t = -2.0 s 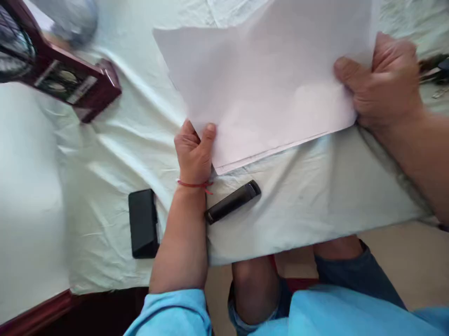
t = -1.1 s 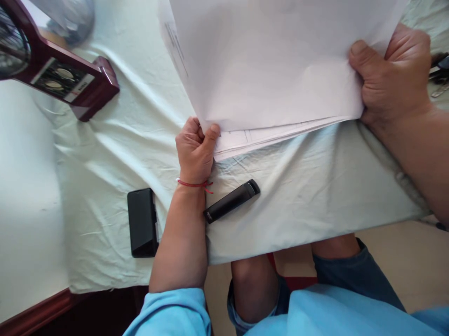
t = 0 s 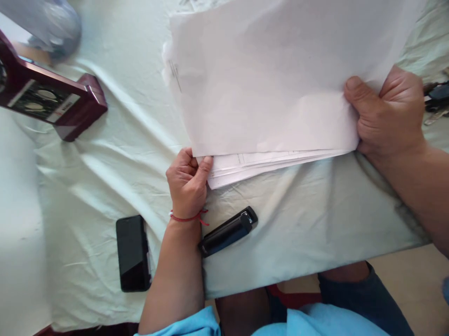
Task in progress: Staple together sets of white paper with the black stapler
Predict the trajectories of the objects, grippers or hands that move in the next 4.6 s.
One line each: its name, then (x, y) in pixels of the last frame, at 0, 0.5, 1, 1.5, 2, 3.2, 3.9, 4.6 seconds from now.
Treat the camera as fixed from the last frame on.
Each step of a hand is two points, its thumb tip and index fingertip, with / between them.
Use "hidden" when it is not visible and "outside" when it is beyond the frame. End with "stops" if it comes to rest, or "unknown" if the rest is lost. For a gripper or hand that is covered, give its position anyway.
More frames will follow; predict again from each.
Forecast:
stack of white paper: (281, 84) (282, 71) (285, 72) (274, 98) (275, 99) (258, 88) (247, 86) (266, 87)
left hand: (213, 154)/(207, 156) (214, 162)/(202, 149) (205, 152)/(202, 151) (194, 146)/(195, 163) (205, 151)/(202, 152) (177, 156)/(178, 149) (195, 162)/(191, 152) (199, 150)/(207, 169)
right hand: (352, 79)/(346, 58) (352, 80)/(347, 59) (355, 78)/(349, 56) (342, 88)/(335, 67) (340, 90)/(332, 71) (352, 114)/(359, 69) unknown

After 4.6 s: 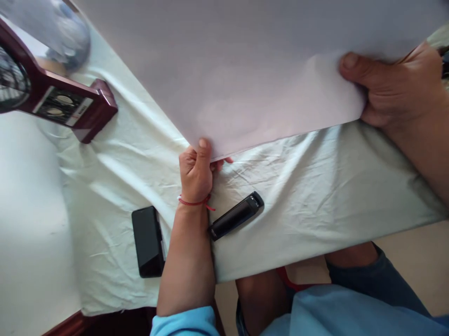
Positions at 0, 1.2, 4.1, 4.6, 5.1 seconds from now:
stack of white paper: (263, 65) (287, 54) (289, 92) (292, 59) (276, 78)
black stapler: (236, 216) (236, 216) (212, 182) (234, 194) (234, 194)
left hand: (202, 137)/(211, 158) (208, 133)/(204, 140) (219, 182)/(218, 175) (161, 132)/(188, 136) (201, 134)/(203, 153)
right hand: (342, 67)/(356, 26) (341, 60)/(341, 48) (331, 81)/(331, 89) (345, 58)/(344, 49) (336, 64)/(329, 52)

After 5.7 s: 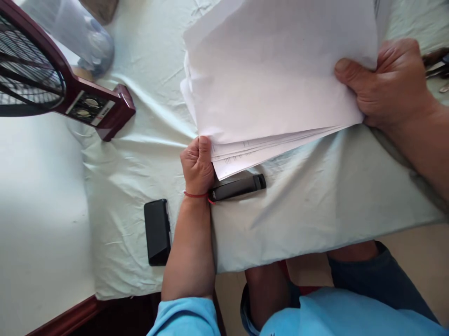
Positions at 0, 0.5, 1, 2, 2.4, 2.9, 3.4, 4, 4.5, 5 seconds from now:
stack of white paper: (281, 75) (281, 70) (281, 67) (261, 74) (259, 67) (248, 73) (240, 84) (266, 79) (279, 65) (275, 66)
black stapler: (238, 188) (238, 188) (238, 188) (238, 188) (238, 188) (238, 188) (238, 188) (238, 188) (238, 188) (218, 171)
left hand: (202, 134)/(211, 154) (216, 140)/(214, 144) (217, 142)/(212, 149) (202, 133)/(206, 135) (209, 149)/(196, 129) (215, 145)/(203, 127) (213, 147)/(202, 141) (206, 133)/(214, 139) (241, 193)/(238, 167) (216, 178)/(212, 164)
right hand: (339, 64)/(330, 62) (349, 58)/(336, 42) (349, 57)/(336, 43) (344, 71)/(340, 43) (348, 82)/(339, 52) (333, 108)/(328, 69) (338, 110)/(356, 57) (325, 89)/(324, 87) (329, 78)/(329, 71) (326, 80)/(333, 80)

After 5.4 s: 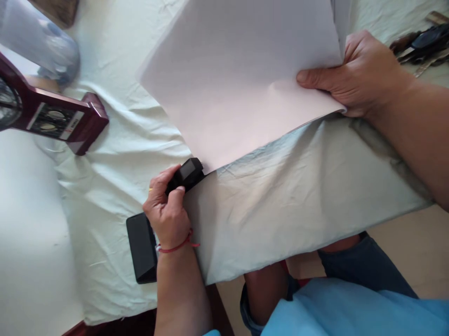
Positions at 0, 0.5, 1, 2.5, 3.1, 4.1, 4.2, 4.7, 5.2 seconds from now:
stack of white paper: (249, 73) (253, 72) (259, 69) (245, 74) (245, 77) (245, 71) (245, 69) (234, 61) (224, 64)
black stapler: (185, 176) (192, 175) (219, 182) stops
left hand: (180, 185)/(181, 167) (189, 177)/(189, 166) (210, 188)/(213, 175) (200, 151)/(190, 152) (200, 151)/(195, 151) (193, 146)/(188, 135) (193, 146)/(187, 135) (190, 142)/(174, 137) (162, 134)/(174, 136)
right hand: (296, 80)/(302, 78) (295, 80)/(290, 70) (302, 65)/(298, 70) (313, 49)/(299, 41) (315, 48)/(297, 29) (314, 53)/(301, 41) (314, 53)/(302, 40) (307, 68)/(302, 42) unknown

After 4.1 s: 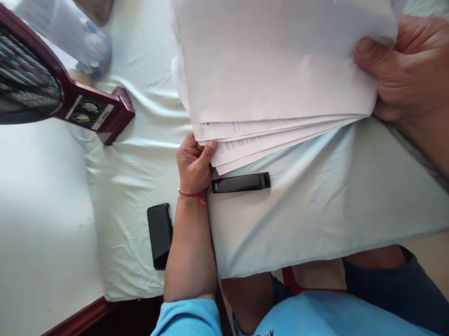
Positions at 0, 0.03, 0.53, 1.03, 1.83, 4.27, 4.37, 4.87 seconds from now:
stack of white paper: (281, 65) (281, 63) (270, 56) (255, 59) (246, 72) (257, 60) (252, 63) (251, 64)
left hand: (217, 140)/(211, 130) (217, 141)/(210, 130) (213, 137)/(197, 131) (189, 128)/(197, 130) (188, 129)/(196, 131) (225, 140)/(210, 124) (222, 139)/(210, 124) (224, 144)/(209, 123)
right hand: (363, 46)/(348, 33) (363, 47)/(349, 32) (350, 63)/(349, 35) unknown

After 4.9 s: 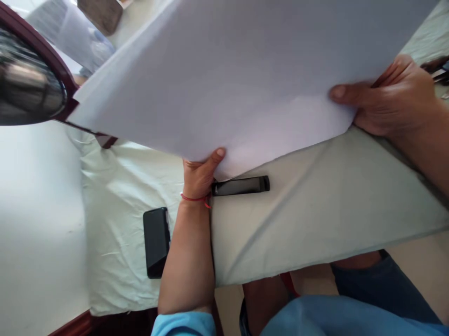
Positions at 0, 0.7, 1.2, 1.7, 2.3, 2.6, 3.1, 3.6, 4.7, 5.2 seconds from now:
stack of white paper: (253, 79) (287, 70) (293, 77) (295, 74) (285, 58) (285, 57) (287, 59) (295, 73) (281, 58) (256, 59)
left hand: (225, 150)/(211, 130) (231, 163)/(197, 111) (231, 156)/(217, 131) (212, 142)/(214, 134) (206, 140)/(193, 126) (212, 150)/(193, 123) (212, 151)/(188, 121) (208, 141)/(205, 142) (211, 139)/(204, 135) (214, 137)/(207, 142)
right hand: (337, 96)/(337, 76) (339, 75)/(338, 60) (336, 77)/(333, 67) (336, 78)/(333, 66) (339, 77)/(338, 65) (336, 77)/(336, 66) (337, 78)/(336, 69) (336, 78)/(332, 72) (343, 75)/(343, 51) (343, 85)/(349, 79)

